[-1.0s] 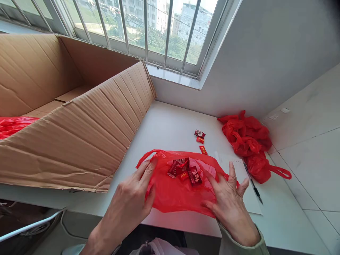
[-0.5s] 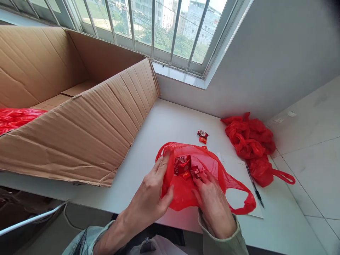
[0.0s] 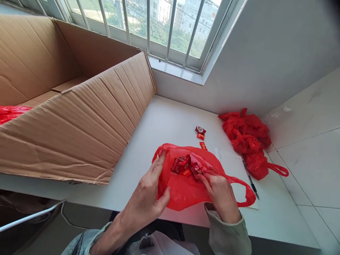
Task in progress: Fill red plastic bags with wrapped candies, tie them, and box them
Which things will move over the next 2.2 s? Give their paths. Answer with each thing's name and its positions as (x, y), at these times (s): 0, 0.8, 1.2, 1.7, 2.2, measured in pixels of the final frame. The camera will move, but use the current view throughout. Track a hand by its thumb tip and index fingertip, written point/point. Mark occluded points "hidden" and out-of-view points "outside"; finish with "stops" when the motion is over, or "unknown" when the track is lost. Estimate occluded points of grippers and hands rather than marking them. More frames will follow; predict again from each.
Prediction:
red plastic bag with candies: (186, 178) (184, 174) (184, 163) (183, 156) (186, 154)
dark maroon wrapped candy: (187, 166) (179, 163) (177, 156) hidden hidden
dark red COCO candy: (176, 166) (188, 157) (187, 149) (178, 152) (180, 150)
left hand: (165, 183)/(167, 151) (164, 176)/(168, 147) (164, 160)/(180, 148) (161, 151)/(175, 129) (161, 151)/(175, 126)

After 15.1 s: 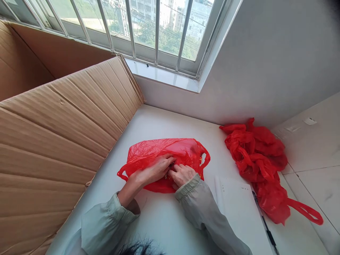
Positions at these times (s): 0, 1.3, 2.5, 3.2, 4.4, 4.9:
red plastic bag with candies: (165, 163) (164, 162) (165, 183) (161, 170) (162, 161) (171, 168)
left hand: (168, 166)/(176, 167) (155, 166)/(167, 159) (132, 201)/(128, 203) unknown
right hand: (173, 178)/(170, 177) (171, 169)/(167, 169) (218, 196)/(203, 179) (231, 155)/(223, 145) (215, 127)/(206, 127) (196, 139)/(188, 138)

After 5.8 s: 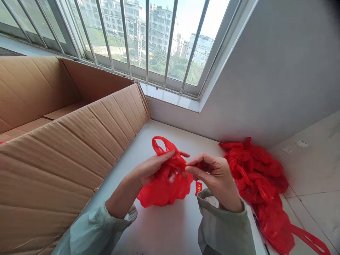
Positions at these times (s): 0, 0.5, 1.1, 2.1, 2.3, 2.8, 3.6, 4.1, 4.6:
red plastic bag with candies: (166, 183) (167, 185) (177, 189) (185, 169) (181, 169) (181, 173) (173, 188) (181, 184) (179, 185)
left hand: (178, 153)/(185, 161) (182, 183)/(175, 177) (175, 168)/(183, 163) (183, 156)/(185, 157) (178, 150)/(180, 156) (182, 169)/(180, 166) (188, 164)/(190, 182) (188, 189)/(183, 182) (179, 162)/(182, 164)
right hand: (185, 168)/(186, 170) (193, 187)/(189, 181) (178, 183)/(178, 170) (203, 155)/(200, 155) (197, 155)/(194, 158) (190, 162)/(191, 162) (191, 167)/(190, 169) (198, 172)/(192, 164) (188, 165)/(183, 160)

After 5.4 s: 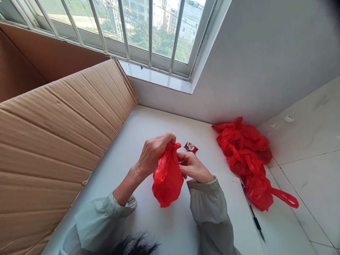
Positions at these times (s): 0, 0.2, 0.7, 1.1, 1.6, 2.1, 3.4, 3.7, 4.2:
red plastic bag with candies: (168, 178) (163, 182) (169, 174) (167, 177) (169, 169) (153, 168) (154, 178) (160, 178) (157, 176)
left hand: (171, 150)/(171, 148) (170, 153)/(171, 150) (172, 157)/(174, 154) (178, 152)/(176, 156) (175, 147)/(180, 148) (137, 144)/(126, 159) (148, 156)/(159, 155) (148, 162)/(155, 149) (142, 164)/(149, 153)
right hand: (172, 166)/(168, 167) (173, 167)/(168, 167) (181, 154)/(180, 154) (187, 151)/(181, 153) (187, 154)/(187, 163) (215, 160)/(210, 165) (180, 163)/(186, 174) (186, 157)/(188, 169) (184, 154)/(183, 166)

